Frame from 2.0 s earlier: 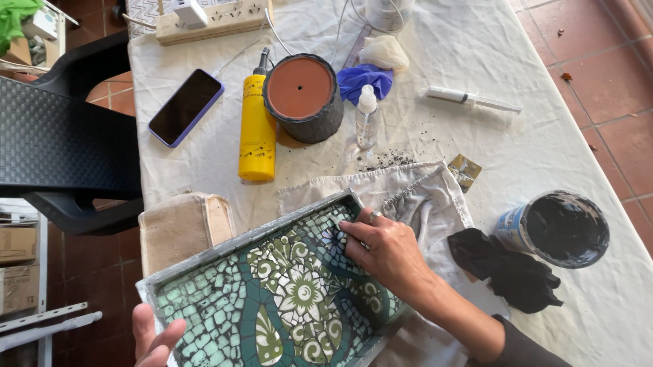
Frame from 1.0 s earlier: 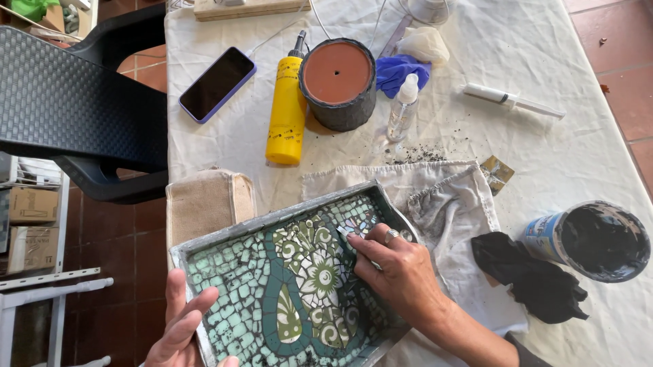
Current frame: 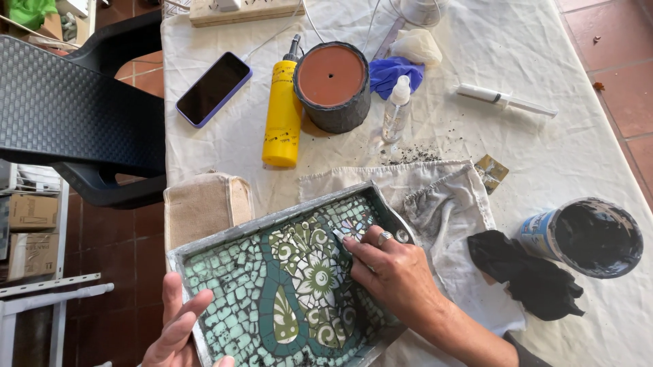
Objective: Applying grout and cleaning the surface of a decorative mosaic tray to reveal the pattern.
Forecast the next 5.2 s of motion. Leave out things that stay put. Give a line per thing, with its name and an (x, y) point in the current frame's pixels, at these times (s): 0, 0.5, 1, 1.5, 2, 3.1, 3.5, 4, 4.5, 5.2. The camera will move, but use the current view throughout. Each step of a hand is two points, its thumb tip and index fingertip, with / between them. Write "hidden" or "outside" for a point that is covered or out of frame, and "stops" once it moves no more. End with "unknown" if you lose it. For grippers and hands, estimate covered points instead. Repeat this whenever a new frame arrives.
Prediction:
small metal scraping tool: (340, 236) (340, 233) (348, 242) (341, 232) (326, 219) (331, 228) (336, 223) (330, 219) (332, 219) (326, 217)
right hand: (355, 258)/(347, 243) (354, 255)/(347, 240) (364, 265)/(355, 250) (353, 256)/(348, 238) (341, 242)/(333, 226) (346, 254)/(338, 236) (349, 250)/(343, 228) (346, 239)/(338, 224) (346, 243)/(339, 226) (342, 238)/(334, 223)

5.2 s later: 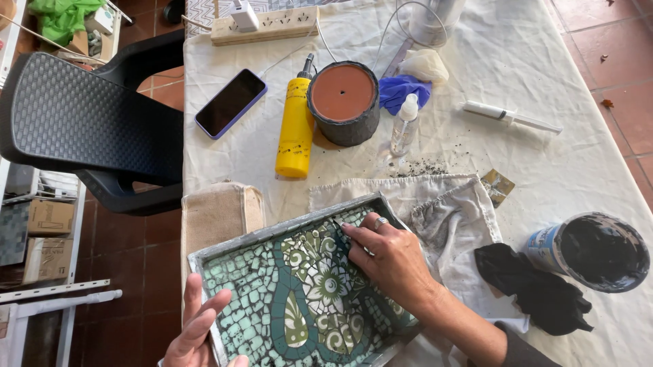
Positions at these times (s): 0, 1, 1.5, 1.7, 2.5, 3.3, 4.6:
small metal scraping tool: (340, 223) (340, 237) (329, 242) (329, 242) (330, 242) (327, 246) (427, 242)
left hand: (245, 356)/(214, 318) (244, 354)/(213, 317) (245, 359)/(219, 321) (243, 360)/(220, 319) (245, 361)/(218, 322) (242, 361)/(217, 322) (238, 364)/(210, 277)
right hand: (354, 245)/(347, 229) (358, 257)/(348, 243) (350, 265)/(340, 249) (348, 265)/(339, 249) (346, 267)/(339, 249) (343, 271)/(336, 251) (420, 256)/(415, 237)

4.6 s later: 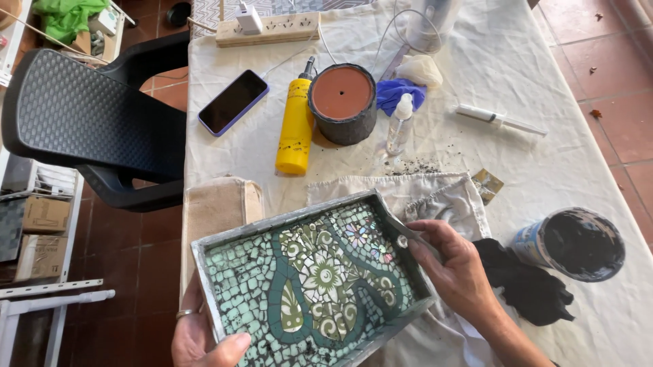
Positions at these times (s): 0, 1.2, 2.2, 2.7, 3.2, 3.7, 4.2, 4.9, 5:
green mosaic tray: (313, 280) (266, 240) (303, 271) (368, 326) outside (376, 291) (255, 266) (367, 274) (364, 279)
small metal scraping tool: (418, 234) outside (448, 224) hidden hidden hidden hidden outside outside
blue and white grout tub: (571, 244) (586, 251) (394, 236) hidden hidden hidden (433, 234) (607, 230) (605, 223)
left hand: (236, 343)/(211, 262) (183, 305)/(186, 290) unknown
right hand: (412, 248)/(407, 230) (546, 270)/(649, 284) (366, 274)/(421, 225) (375, 265)/(407, 238) (391, 259)/(414, 259) (396, 247)/(410, 253) (414, 279)/(465, 228) (572, 259)/outside (576, 284)/outside

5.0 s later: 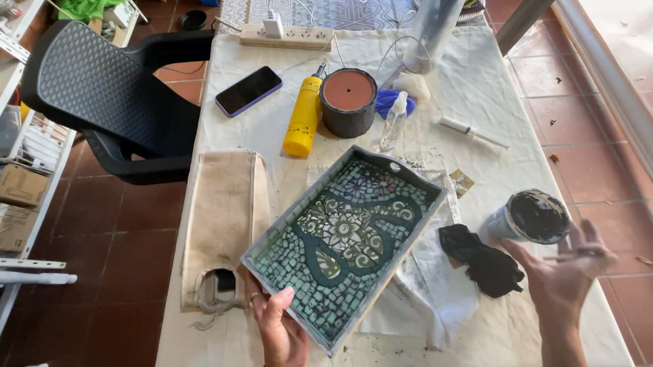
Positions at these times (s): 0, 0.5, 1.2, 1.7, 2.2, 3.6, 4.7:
green mosaic tray: (344, 243) (350, 253) (390, 264) (395, 250) stops
small metal scraping tool: (571, 255) (443, 265) (447, 214) (380, 230) (338, 232) (337, 220) (341, 221)
left hand: (285, 295)/(266, 256) (310, 345)/(285, 290) (353, 332)/(343, 294) (324, 238)/(320, 228) (315, 204)/(315, 196) stops
right hand: (504, 245)/(571, 233) (412, 272)/(428, 269) (428, 228)/(427, 224) (394, 246)/(391, 235) (351, 253)/(340, 234) (348, 243)/(340, 223) (348, 243)/(340, 221)

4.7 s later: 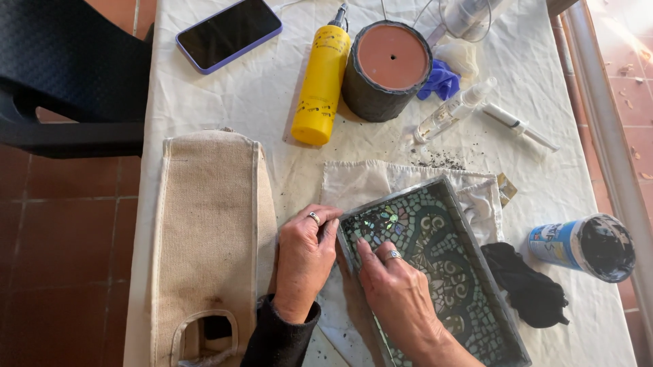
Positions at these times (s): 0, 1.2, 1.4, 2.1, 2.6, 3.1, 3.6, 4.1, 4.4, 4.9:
right hand: (368, 270)/(360, 240) (373, 267)/(364, 238) (372, 263)/(364, 237) (374, 271)/(369, 241) (376, 265)/(368, 234) (377, 267)/(371, 238) (377, 263)/(370, 236) (377, 264)/(369, 238) (375, 262)/(368, 235) (382, 263)/(375, 239)

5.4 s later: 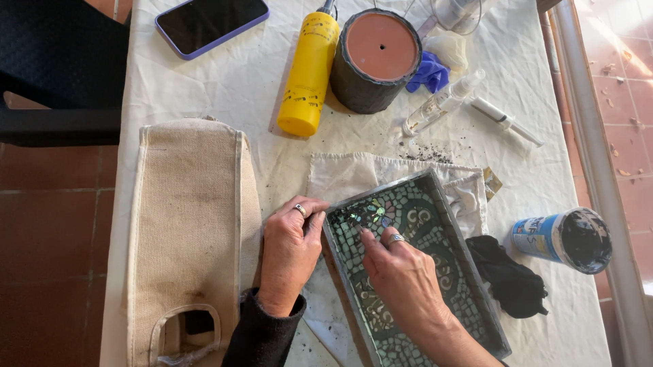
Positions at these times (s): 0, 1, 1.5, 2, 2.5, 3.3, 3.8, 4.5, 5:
small metal scraping tool: (362, 227) (362, 226) (363, 226) (370, 229) (365, 222) (369, 224) (364, 215) (366, 214) (368, 221)
right hand: (372, 256)/(365, 234) (373, 261)/(366, 230) (375, 257)/(368, 229) (376, 257)/(370, 228) (377, 252)/(370, 225) (377, 253)/(371, 227) (374, 242)/(365, 215) (375, 245)/(367, 215) (374, 246)/(368, 221)

